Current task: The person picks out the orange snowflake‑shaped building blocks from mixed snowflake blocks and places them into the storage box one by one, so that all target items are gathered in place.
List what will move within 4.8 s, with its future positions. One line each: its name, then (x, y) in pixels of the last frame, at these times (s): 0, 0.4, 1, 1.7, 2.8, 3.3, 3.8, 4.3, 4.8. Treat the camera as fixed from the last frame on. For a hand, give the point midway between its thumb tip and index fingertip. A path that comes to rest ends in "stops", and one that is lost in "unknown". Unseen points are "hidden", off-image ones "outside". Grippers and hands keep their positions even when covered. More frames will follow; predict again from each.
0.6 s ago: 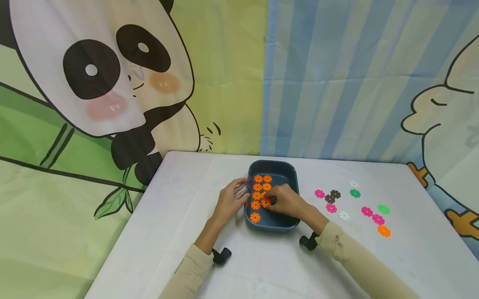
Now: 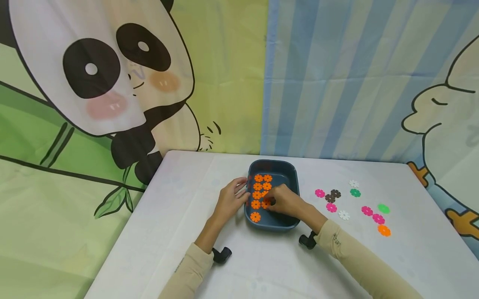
right hand: (262, 205) (262, 206) (271, 198) (345, 206) (381, 233) (384, 234) (384, 232) (382, 234) (383, 237)

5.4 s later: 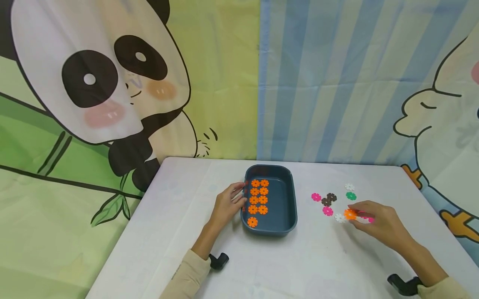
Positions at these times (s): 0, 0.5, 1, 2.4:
orange snowflake block: (350, 214) (311, 205) (285, 204) (263, 219)
right hand: (350, 218) (309, 208) (283, 207) (259, 221)

